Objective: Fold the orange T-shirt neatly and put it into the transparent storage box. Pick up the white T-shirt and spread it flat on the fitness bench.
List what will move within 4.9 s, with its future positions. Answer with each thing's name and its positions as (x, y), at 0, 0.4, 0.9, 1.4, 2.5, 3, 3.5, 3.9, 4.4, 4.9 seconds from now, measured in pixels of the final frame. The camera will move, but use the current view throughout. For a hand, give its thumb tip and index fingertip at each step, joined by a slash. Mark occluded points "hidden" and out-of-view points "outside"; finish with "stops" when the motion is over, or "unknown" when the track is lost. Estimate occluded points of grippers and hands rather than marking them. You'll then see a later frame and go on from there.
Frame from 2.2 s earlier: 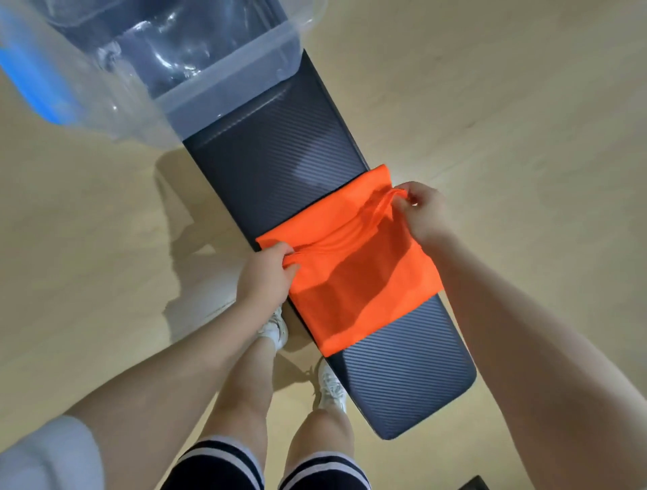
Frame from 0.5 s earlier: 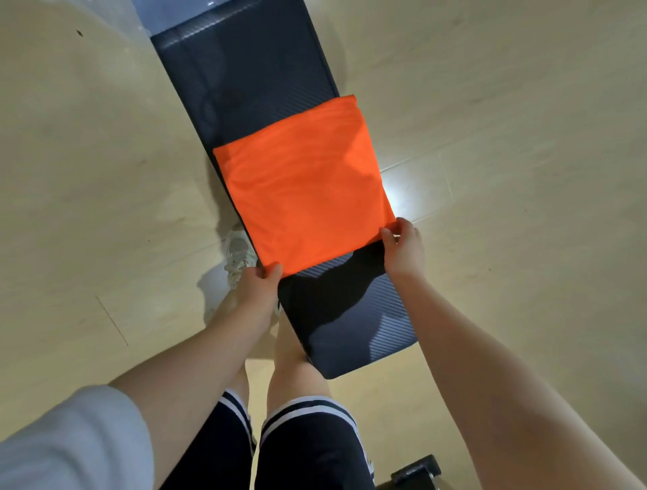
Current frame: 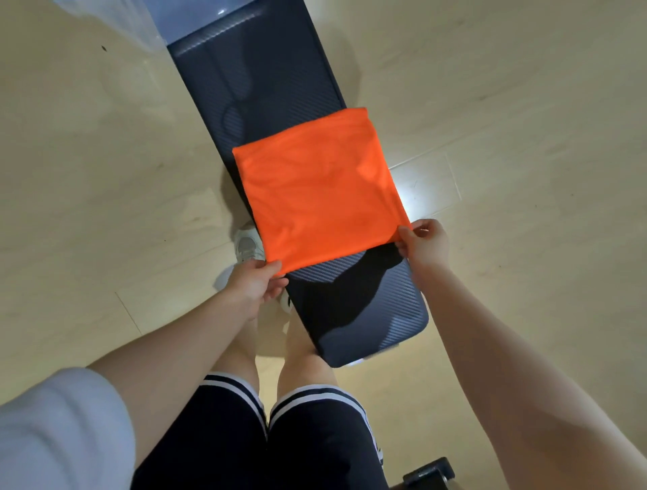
orange T-shirt: (318, 190) (315, 175) (315, 167) (306, 164) outside outside outside outside stops
left hand: (281, 260)/(279, 265) (260, 206)/(258, 197) (237, 133)/(240, 137) (283, 172)/(277, 133) outside outside outside (292, 12)/(313, 37) (359, 457)/(362, 448) (355, 402)/(356, 399)
right hand: (402, 229)/(410, 228) (386, 187)/(389, 173) (375, 116)/(375, 120) (291, 162)/(301, 131) outside outside outside (351, 122)/(347, 124) outside (342, 416)/(338, 407)

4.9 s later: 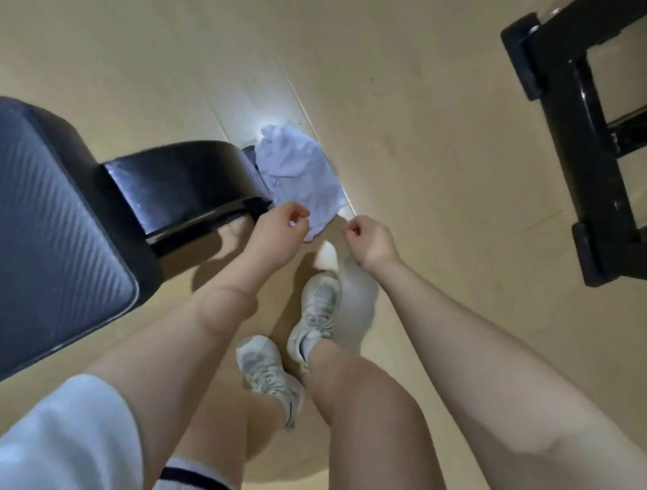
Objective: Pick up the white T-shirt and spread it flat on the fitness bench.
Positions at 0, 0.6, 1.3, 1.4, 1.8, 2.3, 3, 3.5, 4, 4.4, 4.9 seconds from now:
left hand: (301, 218)/(308, 213) (294, 182)/(305, 180) unknown
right hand: (353, 231)/(345, 236) (321, 192)/(325, 197) unknown

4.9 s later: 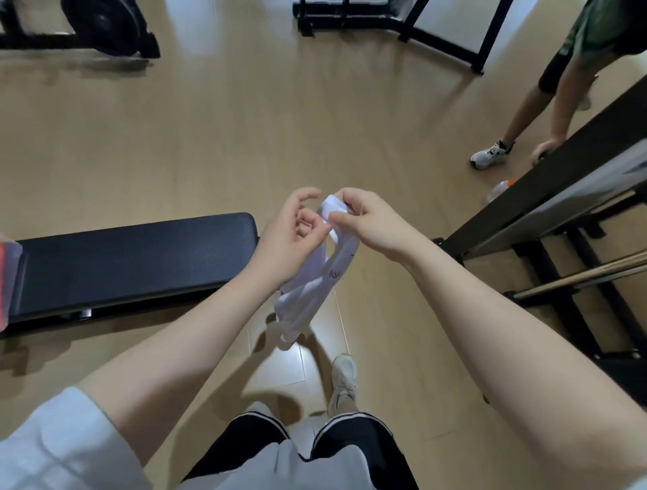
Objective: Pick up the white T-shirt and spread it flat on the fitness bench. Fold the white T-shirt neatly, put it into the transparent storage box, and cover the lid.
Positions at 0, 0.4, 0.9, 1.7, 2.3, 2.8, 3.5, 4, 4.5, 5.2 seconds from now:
white T-shirt: (311, 278) (354, 242) (386, 198) (370, 247) (355, 230) (355, 229) (217, 228) (154, 247) (158, 260) (158, 260)
left hand: (329, 223)/(326, 200) (402, 154)/(395, 164) (430, 128)/(440, 126) (380, 183)/(375, 167) (347, 158)/(349, 160) (336, 147)/(337, 152) (147, 181)/(154, 177) (23, 209)/(39, 203) (84, 256)/(92, 250) (140, 306)/(116, 303)
right hand: (331, 217)/(336, 222) (391, 171)/(397, 155) (418, 193)/(421, 195) (426, 221)/(421, 208) (396, 250)/(403, 248) (411, 237)/(414, 235) (188, 254)/(190, 250) (35, 289)/(37, 284) (132, 272)/(125, 270) (214, 299)/(221, 290)

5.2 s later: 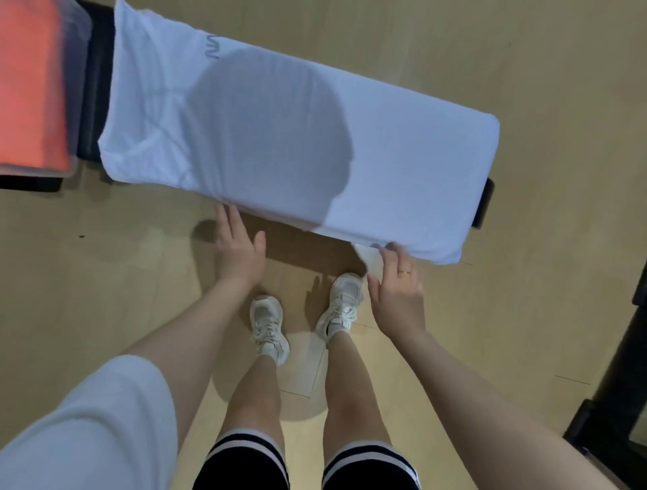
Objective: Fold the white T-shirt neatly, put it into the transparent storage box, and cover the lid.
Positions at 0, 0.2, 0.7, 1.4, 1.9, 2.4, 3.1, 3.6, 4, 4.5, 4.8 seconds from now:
white T-shirt: (298, 141) (298, 141) (290, 164) (276, 146) (291, 139) (326, 145) (339, 135) (315, 126) (288, 137) (265, 123) (244, 112)
left hand: (259, 228)/(226, 204) (264, 228)/(257, 223) (255, 213)/(261, 211) (224, 202)/(221, 202) (352, 221)/(359, 215) (399, 224)/(405, 210) (400, 206)/(389, 202) (346, 198)/(346, 184) (163, 193)/(163, 195) (142, 179)/(145, 182) (105, 143)/(125, 152)
right hand: (372, 272)/(381, 253) (354, 254)/(349, 253) (356, 234)/(354, 231) (378, 242)/(377, 243) (432, 263)/(425, 265) (429, 256)/(433, 258) (471, 211)/(474, 219) (410, 217)/(404, 206) (256, 201)/(247, 191) (239, 160)/(246, 157) (223, 164)/(228, 161)

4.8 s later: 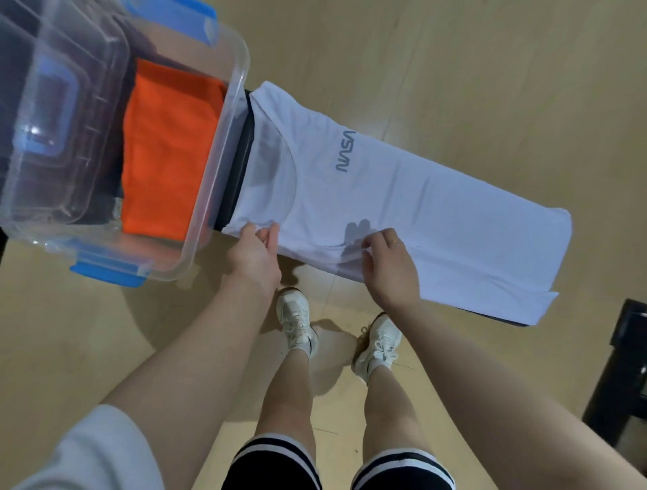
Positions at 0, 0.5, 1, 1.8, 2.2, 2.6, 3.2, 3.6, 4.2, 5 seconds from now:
white T-shirt: (389, 207) (400, 207) (398, 218) (426, 192) (405, 214) (394, 210) (434, 227) (458, 200) (441, 218) (447, 214)
left hand: (258, 225)/(260, 226) (312, 190)/(313, 180) (388, 131)/(388, 135) (410, 125)/(415, 113) (368, 203)/(371, 190) (478, 175)/(464, 171) (504, 184)/(495, 189) (533, 187)/(540, 168) (530, 195)/(522, 187) (497, 247)/(500, 216)
right hand: (368, 251)/(367, 247) (408, 218)/(399, 209) (423, 154)/(415, 160) (459, 131)/(456, 131) (474, 204)/(451, 202) (533, 181)/(527, 179) (502, 188)/(492, 205) (571, 180)/(586, 172) (572, 201)/(584, 221) (526, 228)/(529, 200)

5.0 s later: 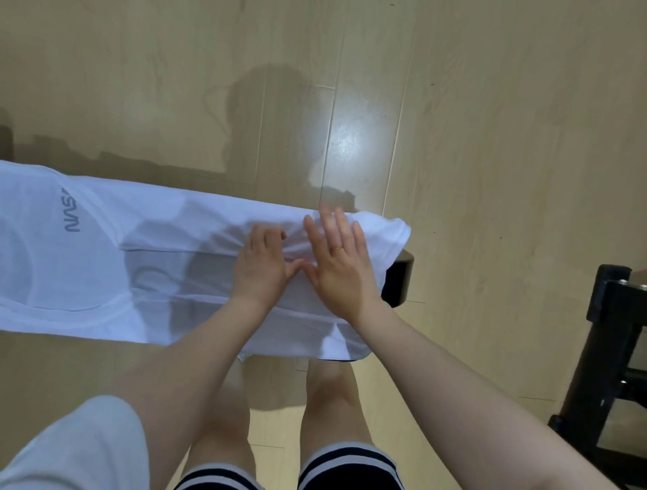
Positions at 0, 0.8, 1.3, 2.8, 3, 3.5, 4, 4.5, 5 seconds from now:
white T-shirt: (192, 263) (157, 271) (109, 259) (92, 274) (95, 266) (52, 290) outside (83, 312) (160, 283)
left hand: (298, 276)/(280, 244) (48, 235)/(51, 222) outside/(26, 156) outside outside outside outside outside (142, 333)/(135, 340)
right hand: (306, 256)/(313, 218) (128, 230)/(134, 217) (72, 184)/(81, 177) outside outside outside outside (24, 201)/(10, 207) (168, 220)/(166, 223)

